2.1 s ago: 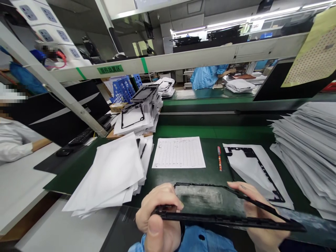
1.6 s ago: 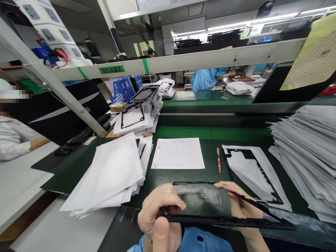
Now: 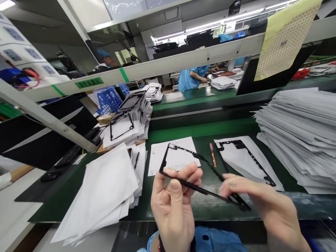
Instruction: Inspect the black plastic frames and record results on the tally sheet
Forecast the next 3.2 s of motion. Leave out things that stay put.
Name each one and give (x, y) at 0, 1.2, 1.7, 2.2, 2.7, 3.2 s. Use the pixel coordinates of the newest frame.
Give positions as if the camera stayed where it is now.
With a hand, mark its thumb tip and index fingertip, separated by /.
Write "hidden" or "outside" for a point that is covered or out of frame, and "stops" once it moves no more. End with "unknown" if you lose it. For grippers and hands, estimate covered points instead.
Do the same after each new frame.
black plastic frame: (198, 175) (221, 170) (199, 175) (203, 183) (217, 155) (237, 176)
left hand: (187, 178)/(182, 175) (189, 174)/(203, 191) (206, 192)/(223, 203) (221, 204)/(243, 217) (190, 186)/(200, 196) (183, 179)/(188, 181)
right hand: (256, 207)/(222, 183) (252, 186)/(252, 191) (235, 176)/(234, 183) (228, 181)/(228, 185) (231, 172)/(228, 164) (222, 173)/(218, 175)

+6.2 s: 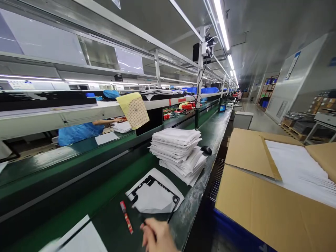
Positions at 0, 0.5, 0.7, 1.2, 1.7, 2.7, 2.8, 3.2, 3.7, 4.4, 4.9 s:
black plastic frame: (155, 203) (135, 239) (138, 236) outside outside hidden hidden hidden hidden hidden hidden
right hand: (141, 221)/(137, 236) (152, 216)/(152, 216) (153, 215)/(151, 214) outside outside outside outside outside outside unknown

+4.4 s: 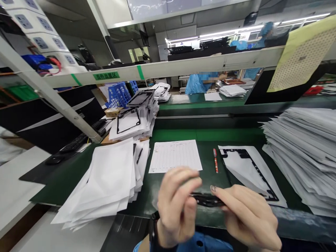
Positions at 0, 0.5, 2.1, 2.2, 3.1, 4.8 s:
black plastic frame: (210, 200) (211, 205) (192, 191) (202, 182) (206, 204) (235, 200)
left hand: (191, 191)/(197, 180) (203, 212)/(204, 202) (131, 177)/(155, 177) (147, 165)/(150, 162) (217, 232)/(212, 207) unknown
right hand: (226, 194)/(208, 188) (223, 205)/(206, 201) unknown

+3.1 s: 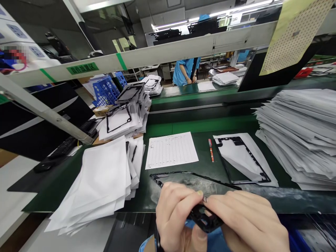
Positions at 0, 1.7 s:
black plastic frame: (198, 196) (229, 188)
right hand: (223, 206)/(202, 204) (250, 178)/(279, 159)

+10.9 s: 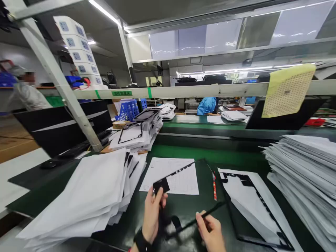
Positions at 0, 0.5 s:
black plastic frame: (189, 200) (197, 226)
left hand: (165, 186)/(161, 193) (181, 181)/(176, 187)
right hand: (198, 214)/(196, 229) (216, 183)/(215, 183)

